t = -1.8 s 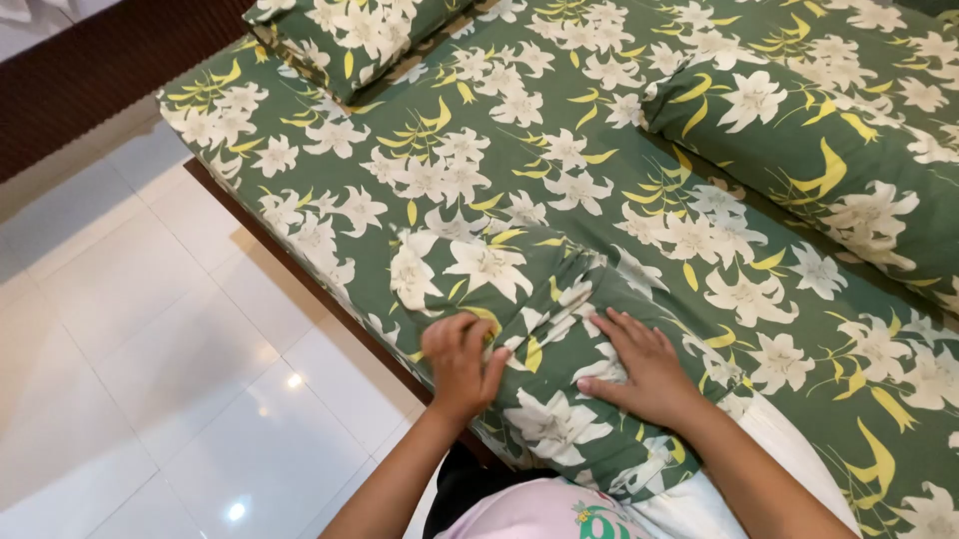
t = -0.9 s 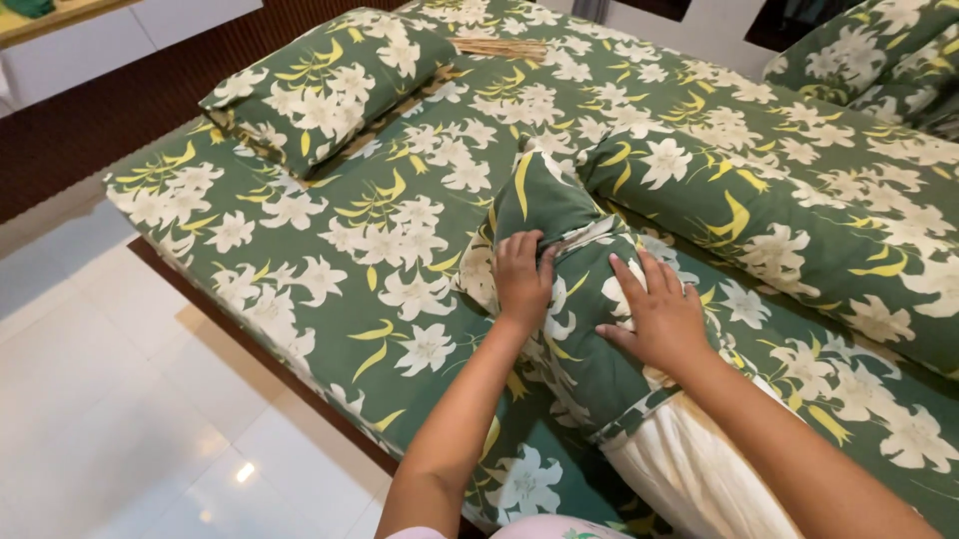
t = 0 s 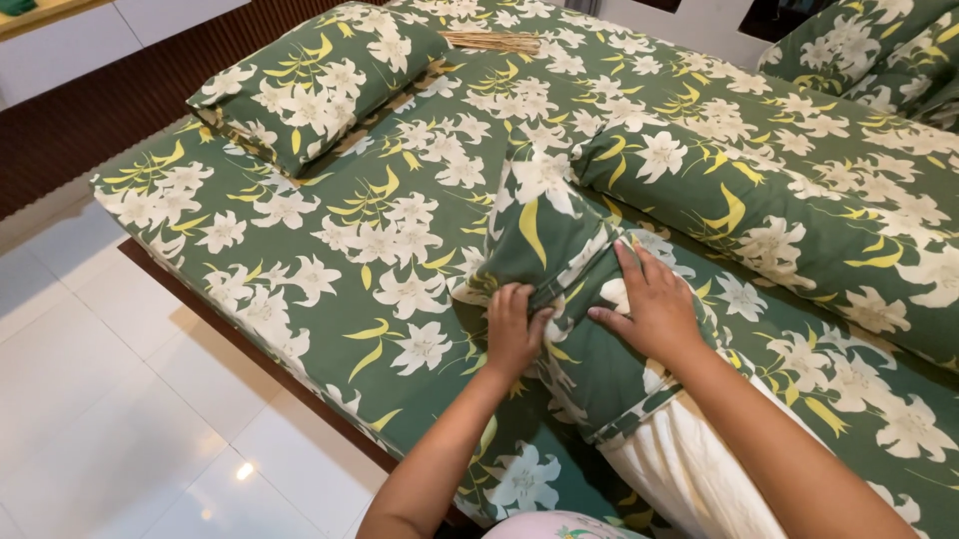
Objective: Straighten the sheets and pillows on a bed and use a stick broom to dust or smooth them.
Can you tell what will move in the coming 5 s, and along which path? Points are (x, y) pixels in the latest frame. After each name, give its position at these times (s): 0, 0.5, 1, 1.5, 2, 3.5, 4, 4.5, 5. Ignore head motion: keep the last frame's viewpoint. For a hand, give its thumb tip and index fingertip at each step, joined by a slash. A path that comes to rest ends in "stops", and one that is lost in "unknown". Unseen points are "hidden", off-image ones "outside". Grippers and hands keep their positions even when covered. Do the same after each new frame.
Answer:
white pillow in green floral pillowcase: (637, 359) (643, 352) (683, 342) (692, 336) (688, 334) (686, 331) (685, 330) (662, 345) (665, 345)
left hand: (548, 308)/(531, 289) (541, 305)/(538, 300) (587, 335)/(577, 325) (571, 328)/(568, 328) (569, 350)/(555, 325) (542, 322)/(544, 314) (557, 363)/(557, 363) (489, 359)/(478, 364) (498, 330)/(502, 333)
right hand: (591, 313)/(622, 243) (623, 292)/(643, 225) (676, 284)/(701, 255) (701, 327)/(742, 296) (675, 369)/(710, 338) (674, 367)/(708, 337) (682, 376)/(714, 345) (663, 425)/(697, 410) (671, 404)/(683, 410)

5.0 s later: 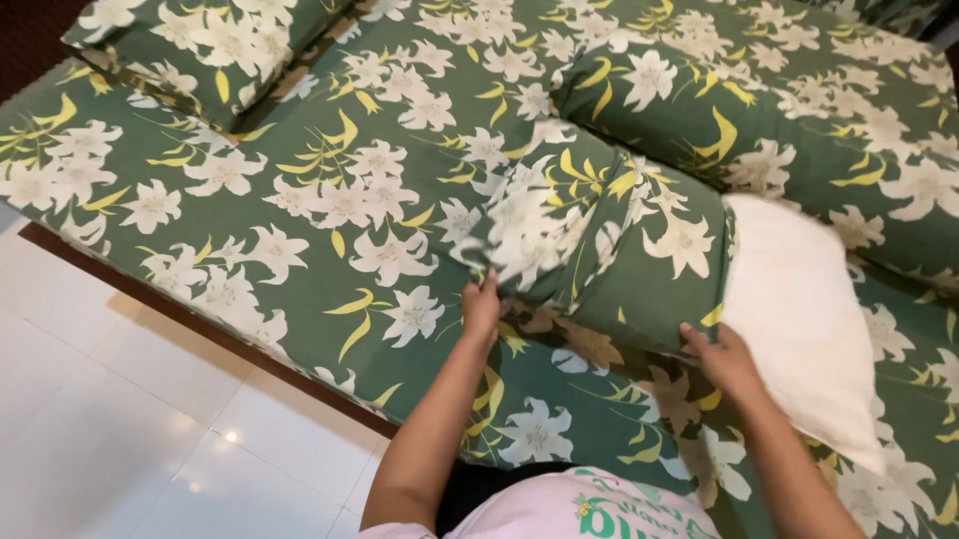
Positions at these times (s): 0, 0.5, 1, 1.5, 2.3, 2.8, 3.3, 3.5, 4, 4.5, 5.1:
white pillow in green floral pillowcase: (674, 269) (647, 353) (631, 319) (651, 319) (667, 299) (687, 276) (699, 288) (717, 318) (692, 312) (677, 301) (704, 339)
left hand: (494, 273)/(497, 275) (456, 170)/(457, 174) (470, 187)/(465, 190) (528, 253)/(528, 251) (547, 263)/(547, 262) (534, 267)/(519, 256) (563, 310)/(550, 305) (581, 222)/(572, 202) (553, 152)/(547, 157) (558, 161)/(546, 169) (590, 182)/(577, 188)
right hand: (684, 328)/(693, 332) (681, 302)/(716, 243) (547, 311)/(561, 229) (569, 286)/(580, 225) (600, 236)/(622, 173) (634, 202)/(671, 164) (646, 208)/(677, 191) (636, 272)/(675, 232) (756, 305)/(790, 312) (731, 258)/(749, 270) (920, 377)/(928, 391)

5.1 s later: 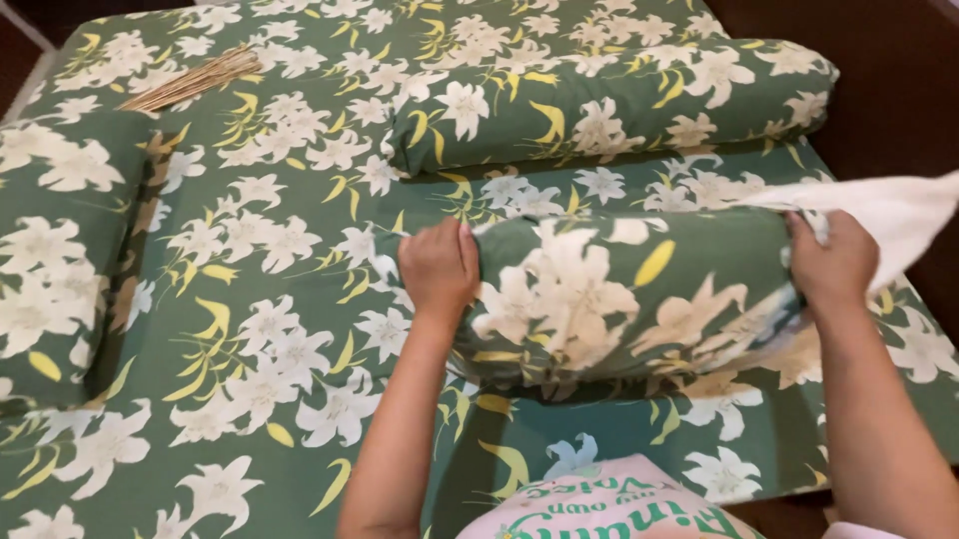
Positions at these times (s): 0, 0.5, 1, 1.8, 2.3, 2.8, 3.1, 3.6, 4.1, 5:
white pillow in green floral pillowcase: (637, 292) (598, 239) (588, 245) (633, 287) (609, 320) (600, 327) (609, 328) (618, 340) (590, 368) (587, 320)
left hand: (467, 225)/(460, 234) (474, 259)/(428, 231) (446, 308)/(425, 310) (405, 331)/(411, 325) (450, 365)/(427, 359) (529, 346)/(503, 320) (554, 358)/(522, 328) (598, 337)/(554, 303) (623, 313)/(597, 282) (591, 279)/(571, 250)
right hand: (795, 220)/(807, 227) (670, 318)/(670, 324) (642, 327)/(641, 318) (764, 262)/(784, 274) (758, 337)/(782, 346) (658, 272)/(684, 277) (736, 255)/(739, 253) (719, 236)/(723, 224) (651, 247)/(650, 245) (724, 258)/(728, 244)

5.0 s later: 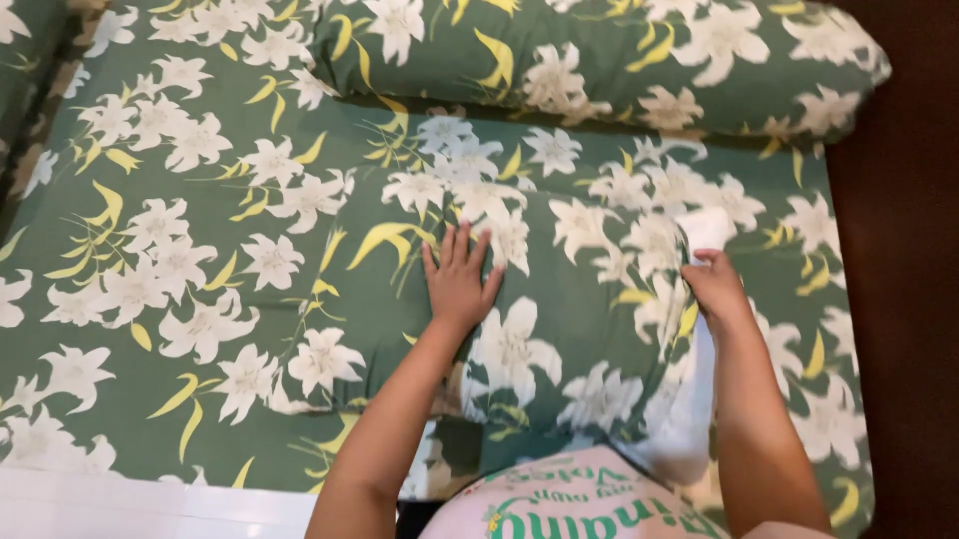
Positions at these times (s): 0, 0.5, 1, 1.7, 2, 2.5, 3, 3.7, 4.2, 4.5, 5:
white pillow in green floral pillowcase: (502, 307) (498, 302) (491, 309) (527, 328) (536, 321) (548, 329) (581, 289) (526, 305) (511, 319) (546, 311) (561, 334)
left hand: (500, 268)/(486, 230) (606, 339)/(590, 284) (586, 330)/(576, 280) (637, 370)/(642, 323) (603, 391)/(616, 345) (435, 414)/(454, 386) (401, 277)/(396, 267) (315, 215)/(283, 186) (341, 237)/(310, 206) (416, 247)/(377, 185) (364, 222)/(337, 220)
right hand: (682, 268)/(695, 253) (666, 349)/(663, 354) (600, 419)/(594, 419) (693, 458)/(687, 439) (696, 454)/(707, 449) (634, 431)/(645, 390) (728, 305)/(736, 277) (457, 229)/(501, 204) (478, 236)/(493, 237) (546, 233)/(567, 242) (581, 275)/(599, 284)

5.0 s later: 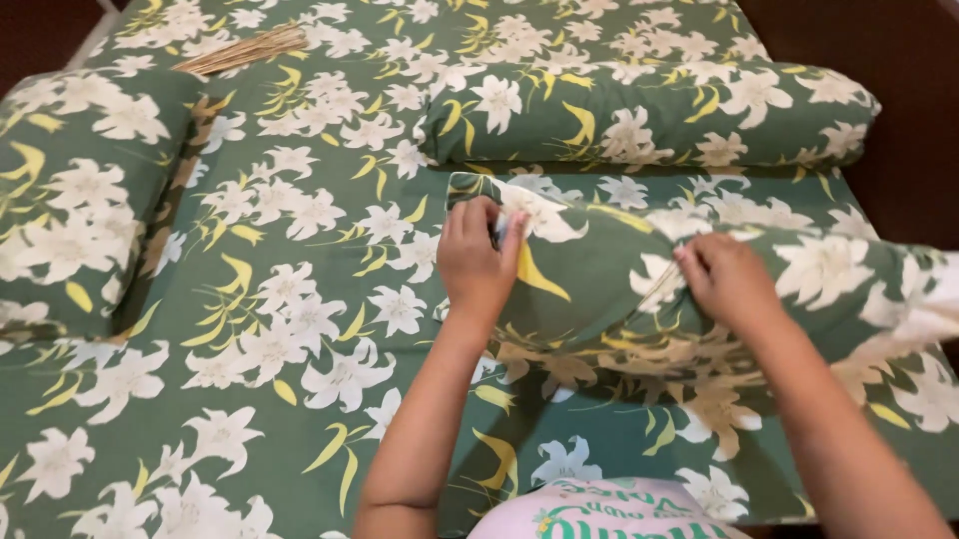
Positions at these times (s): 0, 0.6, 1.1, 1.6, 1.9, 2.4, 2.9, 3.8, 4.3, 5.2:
white pillow in green floral pillowcase: (682, 292) (721, 313) (710, 315) (710, 313) (713, 322) (709, 310) (708, 274) (721, 275) (707, 282) (702, 278)
left hand: (520, 216)/(495, 218) (544, 254)/(541, 251) (494, 266)/(481, 270) (540, 295)/(533, 286) (551, 279)/(517, 289) (567, 286)/(562, 286) (591, 283)/(585, 283) (632, 240)/(623, 216) (612, 236)/(610, 229) (610, 216)/(583, 209)
right hand: (678, 254)/(691, 261) (598, 292)/(591, 235) (624, 336)/(610, 259) (615, 328)/(601, 250) (612, 350)/(600, 270) (611, 338)/(593, 260) (697, 273)/(682, 190) (685, 289)/(699, 219) (677, 309)/(687, 234) (795, 250)/(832, 211)

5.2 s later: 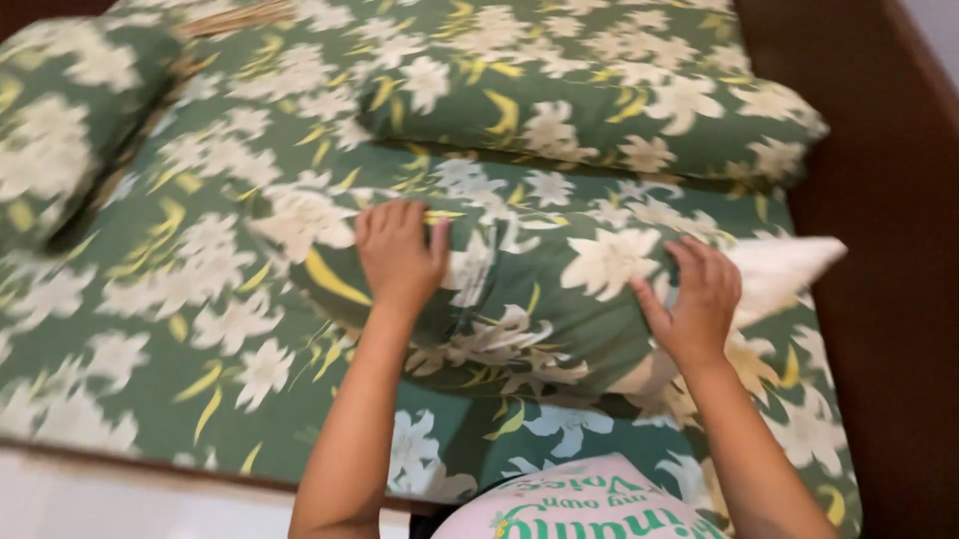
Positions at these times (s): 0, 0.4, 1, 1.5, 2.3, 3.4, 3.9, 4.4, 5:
white pillow in green floral pillowcase: (532, 292) (521, 292) (521, 285) (537, 304) (534, 235) (587, 318) (571, 326) (572, 323) (576, 316)
left hand: (446, 220)/(424, 209) (461, 229)/(435, 216) (484, 232)/(466, 218) (485, 249)/(470, 236) (488, 263)/(483, 223) (574, 349)/(573, 311) (517, 330)/(511, 293) (387, 346)/(363, 345) (404, 327)/(399, 355)
right hand: (634, 280)/(673, 246) (705, 261)/(738, 289) (730, 274)/(737, 282) (848, 303)/(841, 318) (632, 350)/(627, 346) (716, 441)/(704, 454) (733, 427)/(732, 437) (596, 388)/(619, 354) (550, 347)/(587, 335)

